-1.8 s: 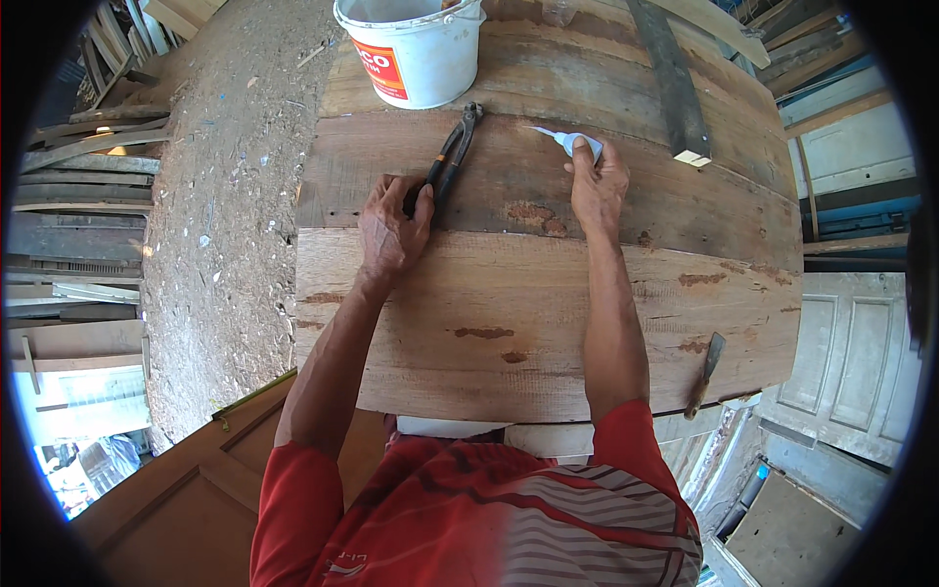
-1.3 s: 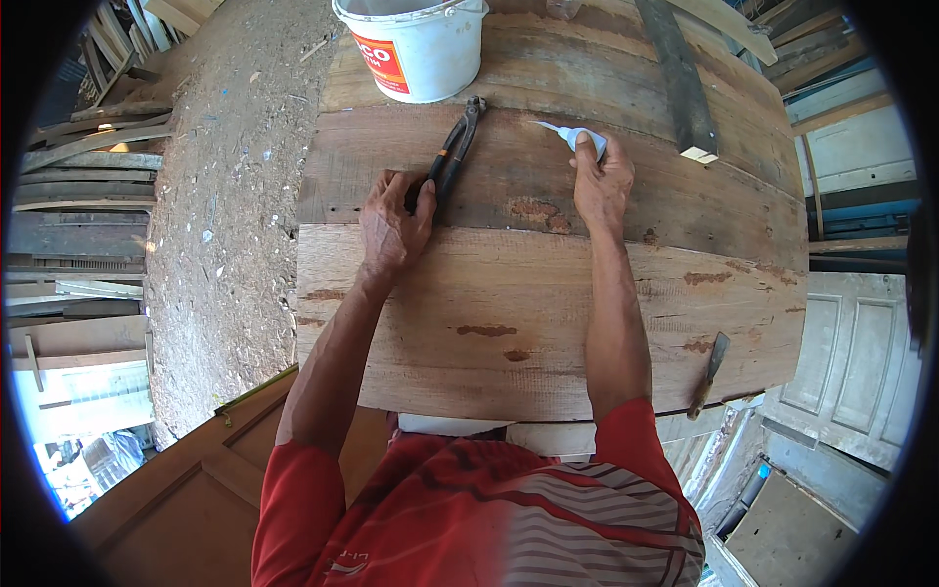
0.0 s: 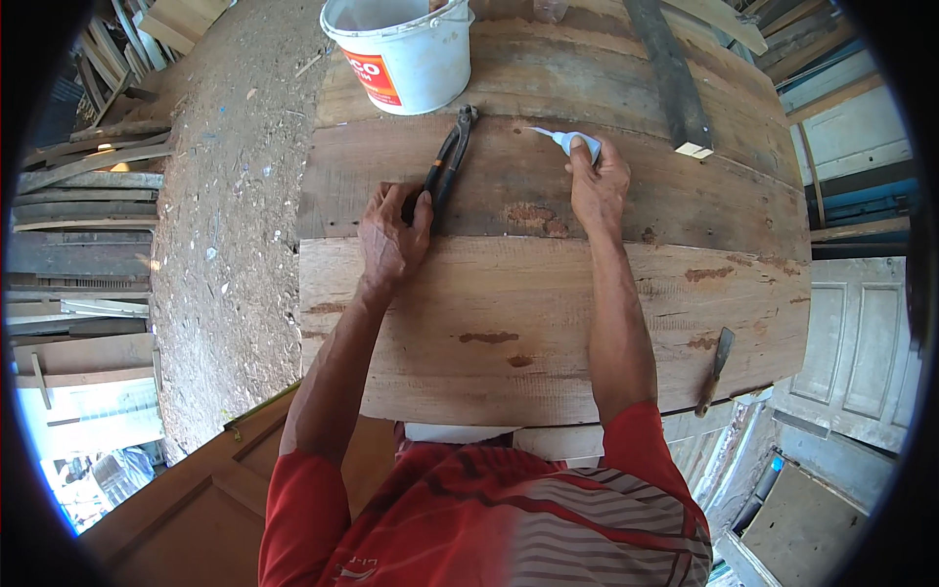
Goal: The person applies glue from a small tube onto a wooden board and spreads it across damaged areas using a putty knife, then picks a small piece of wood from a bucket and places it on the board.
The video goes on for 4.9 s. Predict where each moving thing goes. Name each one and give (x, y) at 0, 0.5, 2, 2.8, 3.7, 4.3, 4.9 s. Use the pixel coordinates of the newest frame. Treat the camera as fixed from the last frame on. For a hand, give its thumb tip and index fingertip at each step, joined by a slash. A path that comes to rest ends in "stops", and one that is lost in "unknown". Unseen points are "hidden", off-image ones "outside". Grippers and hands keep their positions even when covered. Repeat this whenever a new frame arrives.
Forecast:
small white glue bottle: (574, 144) (571, 141) (575, 142) (578, 142) (576, 145) (564, 134) (763, 340)
left hand: (424, 196)/(421, 191) (424, 198)/(421, 191) (423, 195)/(420, 189) (423, 195)/(420, 188) (424, 194)/(421, 188) (412, 195)/(409, 186) (407, 186)/(399, 177)
right hand: (573, 138)/(575, 144) (568, 137)/(571, 141) (572, 138)/(576, 143) (576, 138)/(579, 144) (573, 141)/(578, 148) (570, 134)/(570, 137) (771, 345)/(759, 342)

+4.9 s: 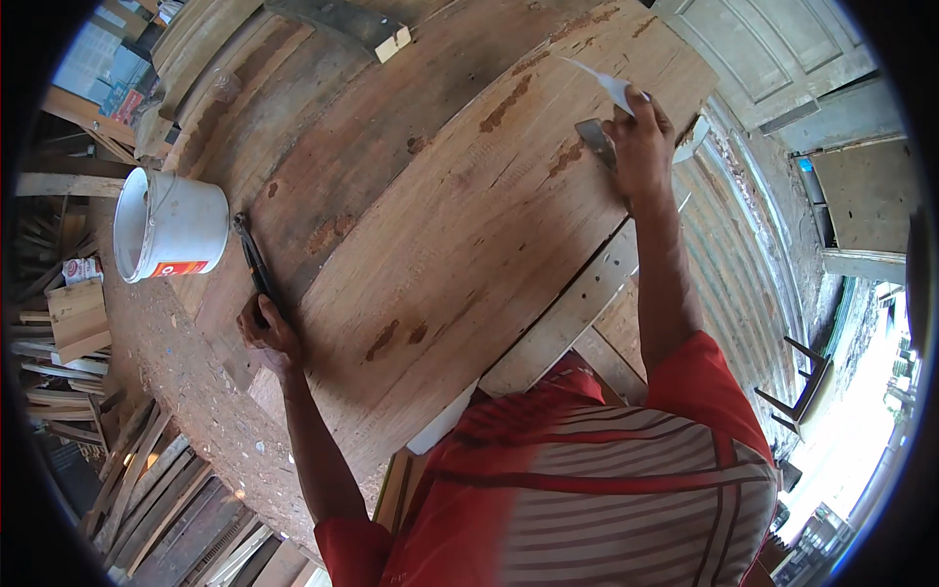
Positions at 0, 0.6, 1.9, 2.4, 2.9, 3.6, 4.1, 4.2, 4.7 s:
small white glue bottle: (619, 92) (692, 145) (683, 124) (670, 108) (661, 107) stops
right hand: (631, 88)/(619, 98) (705, 150)/(692, 148) (691, 123)/(679, 129) (682, 105)/(672, 112) (674, 103)/(667, 115) stops

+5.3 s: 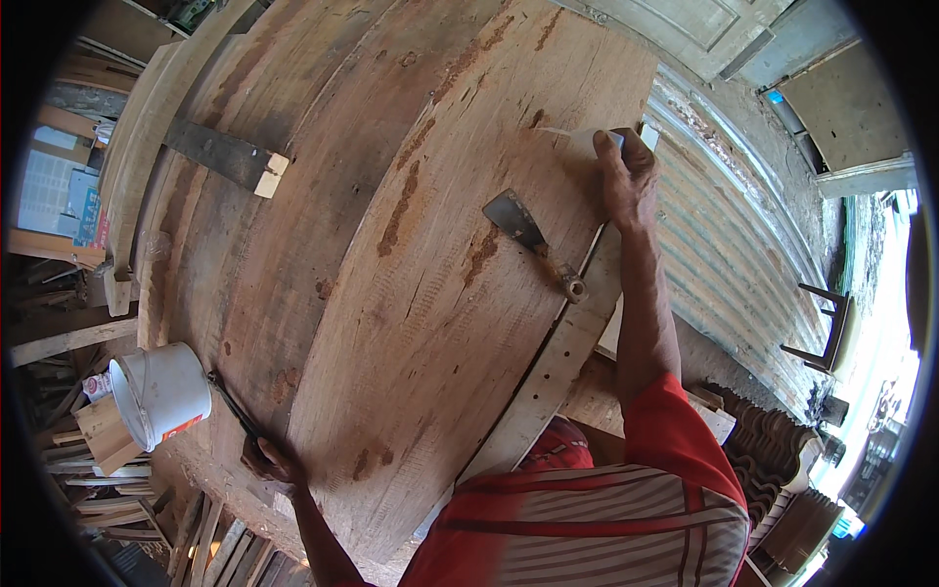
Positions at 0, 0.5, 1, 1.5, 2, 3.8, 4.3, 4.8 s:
small white glue bottle: (585, 142) (585, 143) (583, 144) (583, 144) (588, 144) (321, 380) stops
putty knife with wooden handle: (533, 242) (533, 242) (533, 242) (533, 242) (533, 242) (530, 225) (529, 91) (506, 110)
left hand: (259, 440)/(251, 437) (259, 440)/(249, 437) (260, 440)/(250, 437) (259, 440)/(250, 438) (259, 440)/(250, 437) (329, 391)/(321, 385) (331, 382)/(321, 380) (333, 382)/(320, 380)
right hand: (600, 134)/(598, 150) (601, 135)/(598, 151) (599, 136)/(597, 153) (598, 136)/(597, 155) (605, 134)/(600, 150) (539, 257)/(538, 225) (533, 105)/(531, 85) (507, 127)/(504, 113)

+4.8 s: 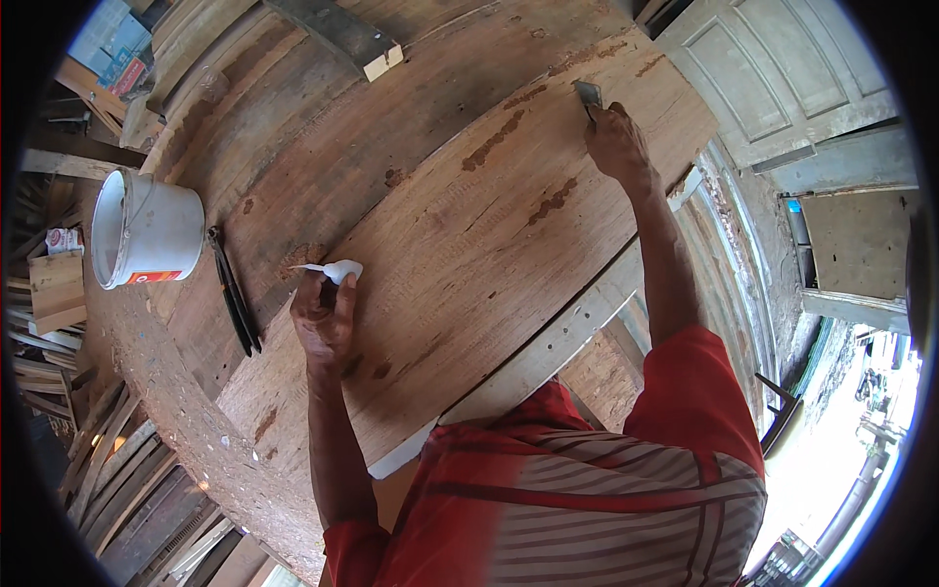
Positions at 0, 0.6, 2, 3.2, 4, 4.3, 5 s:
small white glue bottle: (339, 270) (336, 271) (336, 269) (335, 267) (342, 264) (419, 287) (578, 169)
putty knife with wooden handle: (594, 109) (589, 115) (619, 103) (608, 115) (579, 151) (494, 262) (497, 271)
left hand: (350, 277)/(335, 272) (347, 277)/(335, 272) (347, 275)/(334, 272) (346, 275)/(336, 271) (349, 273)/(342, 266) (429, 301)/(418, 284) (476, 326)/(464, 297)
right hand: (590, 121)/(590, 110) (593, 126)/(590, 111) (626, 118)/(616, 96) (615, 130)/(608, 109) (584, 178)/(578, 148) (520, 278)/(505, 250) (585, 183)/(573, 171)

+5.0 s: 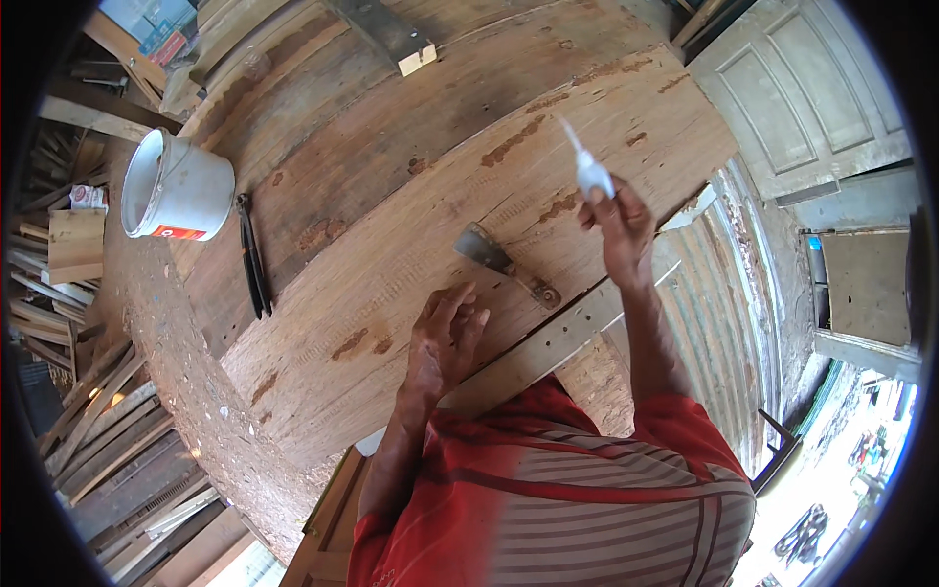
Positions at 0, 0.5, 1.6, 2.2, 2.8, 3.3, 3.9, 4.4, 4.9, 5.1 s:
small white glue bottle: (591, 175) (668, 114) (656, 108) (655, 110) (652, 111) (652, 113) (658, 110) (543, 215) (419, 351) (349, 362)
left hand: (480, 314)/(471, 285) (474, 313)/(474, 295) (472, 314)/(472, 295) (472, 314)/(473, 295) (472, 313)/(473, 295) (472, 313)/(473, 296) (473, 314)/(474, 295) (486, 323)/(470, 291) (426, 359)/(416, 344) (361, 364)/(351, 357)
right hand: (596, 188)/(587, 177) (674, 112)/(666, 120) (662, 107)/(659, 121) (660, 108)/(657, 122) (660, 110)/(655, 123) (657, 111)/(653, 124) (666, 109)/(658, 122) (549, 233)/(543, 218) (447, 343)/(431, 321) (461, 302)/(454, 277)

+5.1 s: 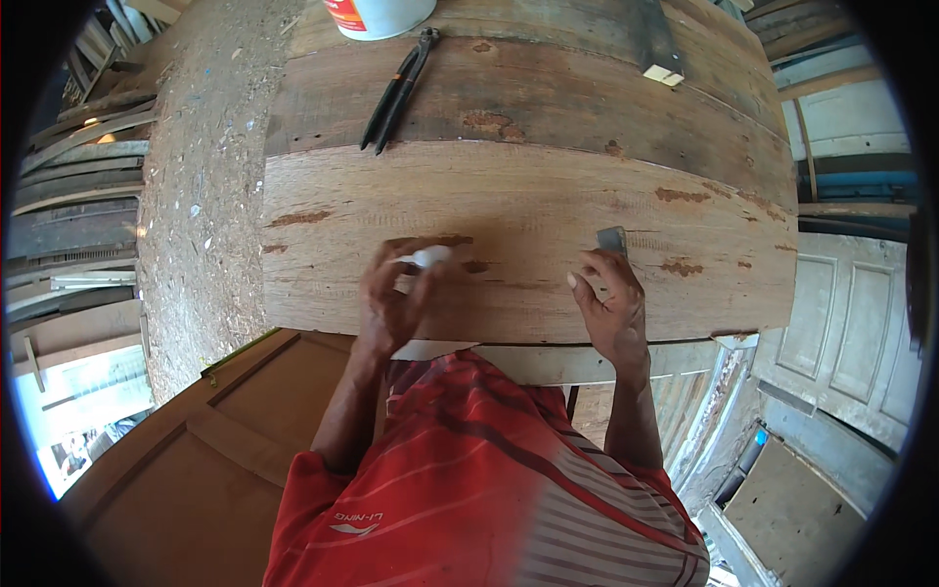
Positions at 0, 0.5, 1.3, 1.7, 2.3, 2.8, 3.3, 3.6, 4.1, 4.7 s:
small white glue bottle: (428, 257) (374, 226) (396, 226) (408, 231) (404, 230) (408, 229) (406, 229) (415, 230) (391, 220) (396, 229)
small brown piece of wood: hidden hidden hidden hidden hidden hidden hidden outside (314, 115) (319, 164)
left hand: (438, 267)/(435, 254) (383, 239)/(378, 224) (411, 243)/(409, 222) (417, 251)/(420, 223) (406, 257)/(417, 221) (410, 256)/(420, 221) (409, 254)/(420, 221) (421, 254)/(424, 220) (410, 239)/(401, 195) (297, 271)/(294, 251)
right hand: (571, 279)/(583, 256) (584, 292)/(598, 272) outside outside outside outside outside outside (309, 117)/(312, 115) (326, 182)/(330, 165)

